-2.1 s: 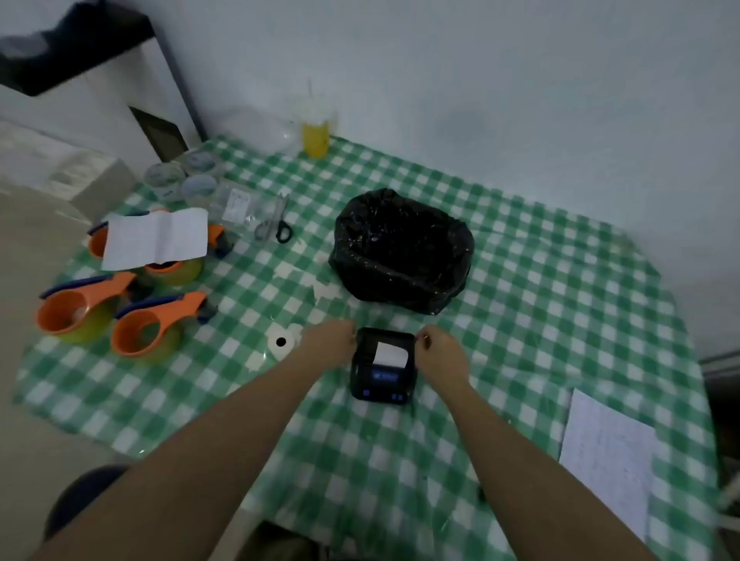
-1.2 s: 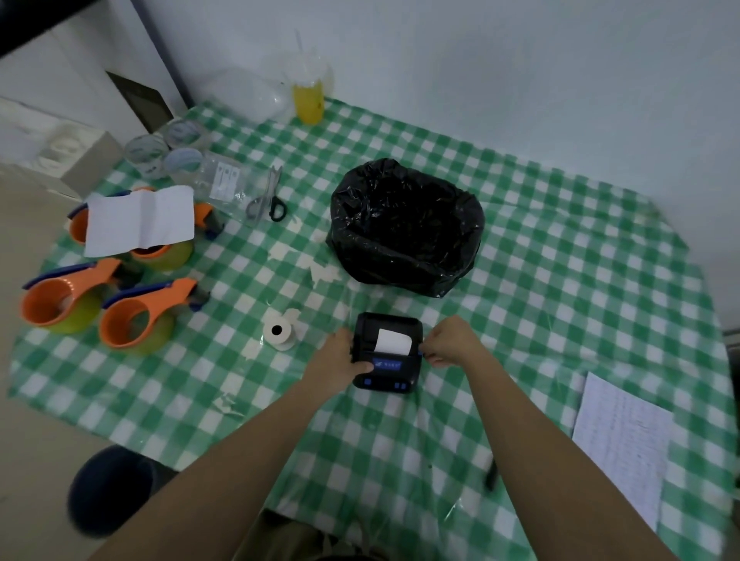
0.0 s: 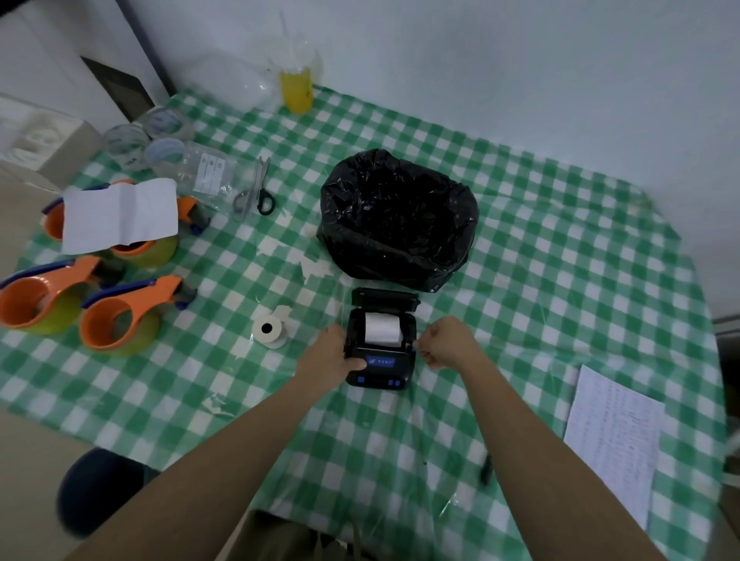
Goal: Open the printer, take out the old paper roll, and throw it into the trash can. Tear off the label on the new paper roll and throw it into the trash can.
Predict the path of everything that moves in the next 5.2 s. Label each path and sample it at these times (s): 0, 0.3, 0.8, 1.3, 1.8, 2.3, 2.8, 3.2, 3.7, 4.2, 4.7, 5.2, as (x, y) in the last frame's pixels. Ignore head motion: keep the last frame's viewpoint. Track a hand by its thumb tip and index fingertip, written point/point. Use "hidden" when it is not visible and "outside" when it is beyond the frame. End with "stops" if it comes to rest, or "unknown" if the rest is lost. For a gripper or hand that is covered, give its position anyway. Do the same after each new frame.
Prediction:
used-up white paper roll remnant: (383, 329) (382, 327) (398, 251) (364, 217) (368, 222) stops
full white paper roll: (269, 331) (269, 331) (269, 331) (273, 328) (277, 325) (359, 313) (371, 304) (370, 310) (370, 315) (366, 316) stops
left hand: (364, 360)/(346, 340) (365, 361)/(346, 340) (331, 292)/(333, 282) (301, 315)/(287, 291) (281, 336)/(270, 311) (355, 326)/(358, 288) (355, 279)/(367, 291) (361, 278)/(365, 292) (368, 278)/(367, 300) (367, 278)/(367, 304) (368, 279)/(357, 305) (364, 278)/(354, 308)
right hand: (420, 346)/(426, 356) (386, 341)/(402, 331) (414, 251)/(414, 257) (377, 229)/(381, 210) (355, 288)/(346, 281) (367, 312)/(361, 298) (376, 308)/(376, 289) (382, 299)/(376, 285) (384, 298)/(381, 301) (380, 302)/(377, 277) (383, 304)/(382, 311) (378, 305)/(375, 311)

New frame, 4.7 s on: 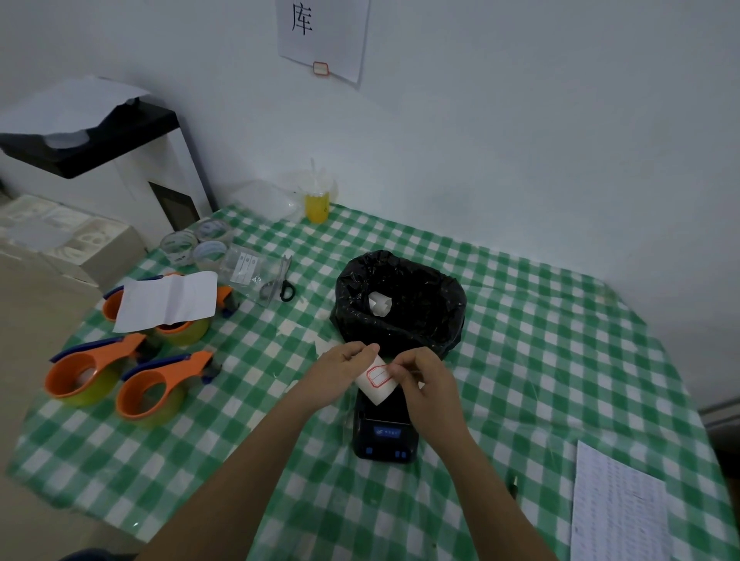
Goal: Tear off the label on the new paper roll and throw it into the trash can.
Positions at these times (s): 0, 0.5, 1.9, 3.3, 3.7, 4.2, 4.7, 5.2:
full white paper roll: (376, 379) (373, 380) (392, 322) (387, 325) (387, 326) (384, 324) (392, 321) (390, 323)
small red-bordered label: (378, 375) (377, 375) (410, 322) (405, 323) stops
left hand: (380, 345)/(369, 371) (376, 345)/(367, 373) (400, 349)/(395, 314) (408, 353)/(398, 307) (408, 352)/(402, 309) (405, 348)/(398, 305) stops
right hand: (392, 367)/(392, 369) (388, 366)/(386, 370) (404, 329)/(403, 318) (402, 338)/(402, 326) (407, 329)/(407, 351) (399, 332)/(395, 335) (413, 318)/(411, 309) (411, 320)/(408, 315)

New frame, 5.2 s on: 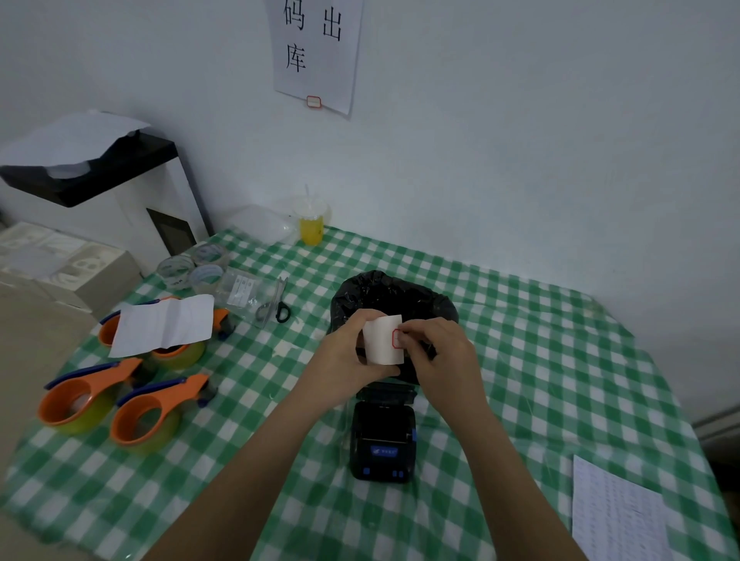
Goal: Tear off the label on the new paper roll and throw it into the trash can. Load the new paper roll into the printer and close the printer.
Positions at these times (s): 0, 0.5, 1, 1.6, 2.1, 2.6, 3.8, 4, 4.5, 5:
full white paper roll: (383, 340) (382, 340) (380, 347) (374, 344) (356, 330) (359, 331) (393, 402) (394, 410) (379, 423) (385, 423)
small red-bordered label: (397, 339) (394, 339) (393, 348) (397, 340) (393, 314) (385, 337) stops
left hand: (401, 369)/(391, 319) (399, 371)/(388, 321) (394, 378)/(384, 334) (386, 367)/(377, 331) (371, 345)/(357, 322) (373, 347)/(360, 320) (404, 421)/(395, 383) (393, 434)/(388, 373) (362, 396)/(369, 371) (366, 393)/(377, 382)
right hand: (403, 338)/(400, 333) (401, 338)/(399, 336) (401, 340)/(398, 339) (404, 332)/(402, 328) (400, 312)/(397, 313) (405, 310)/(399, 306) (401, 398)/(408, 405) (400, 408)/(408, 413) (399, 452)/(394, 441) (399, 450)/(392, 445)

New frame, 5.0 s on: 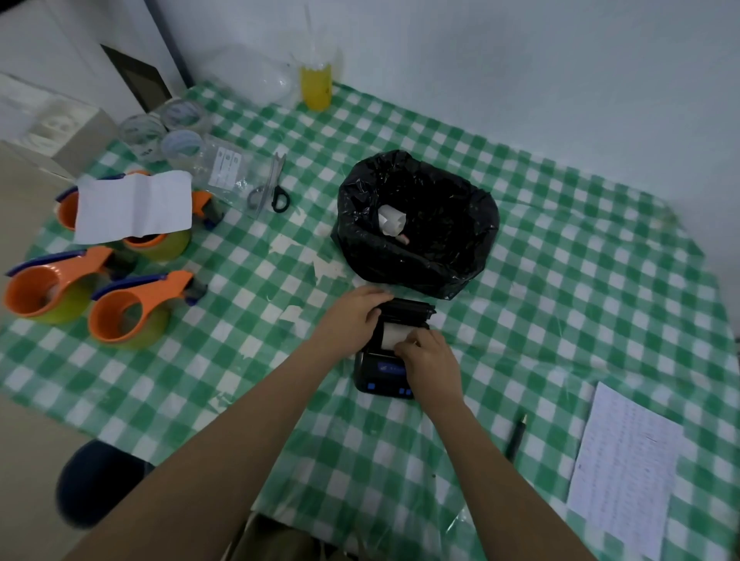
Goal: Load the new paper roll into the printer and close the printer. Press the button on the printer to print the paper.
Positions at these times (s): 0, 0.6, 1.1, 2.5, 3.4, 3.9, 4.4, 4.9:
full white paper roll: (395, 337) (391, 356) (405, 367) stops
left hand: (376, 308)/(390, 294) (364, 341)/(382, 324) (372, 368)/(384, 332) (369, 383)/(358, 327) stops
right hand: (408, 367)/(401, 362) (401, 359)/(400, 364) (422, 368)/(410, 341) (420, 384)/(431, 350) (420, 386)/(429, 351) (421, 386)/(429, 352) (420, 386)/(430, 351) (414, 397)/(432, 352)

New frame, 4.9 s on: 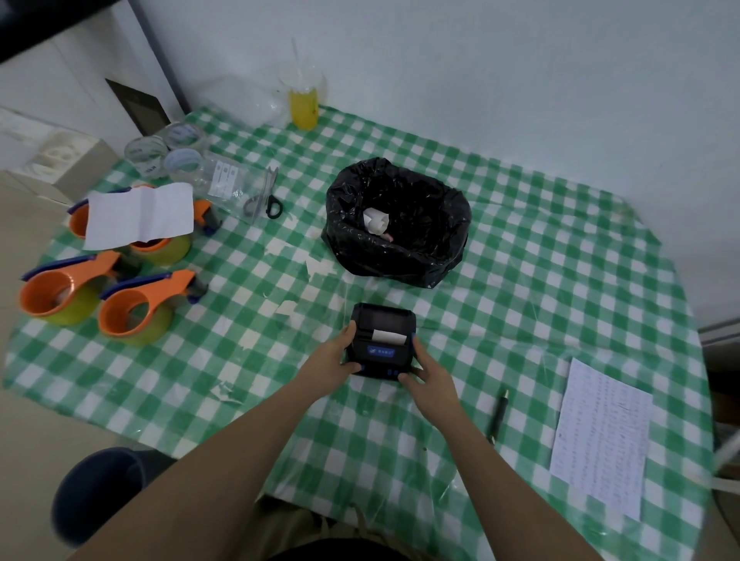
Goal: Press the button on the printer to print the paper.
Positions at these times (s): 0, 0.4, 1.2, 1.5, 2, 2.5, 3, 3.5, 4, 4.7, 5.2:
left hand: (357, 365)/(350, 317) (357, 364)/(350, 318) (356, 366)/(348, 319) (356, 367)/(348, 320) (355, 367)/(349, 320) (355, 367)/(349, 320) (356, 367)/(349, 320) (356, 368)/(349, 320) (356, 368)/(349, 320) (358, 367)/(349, 319) (352, 347)/(349, 323)

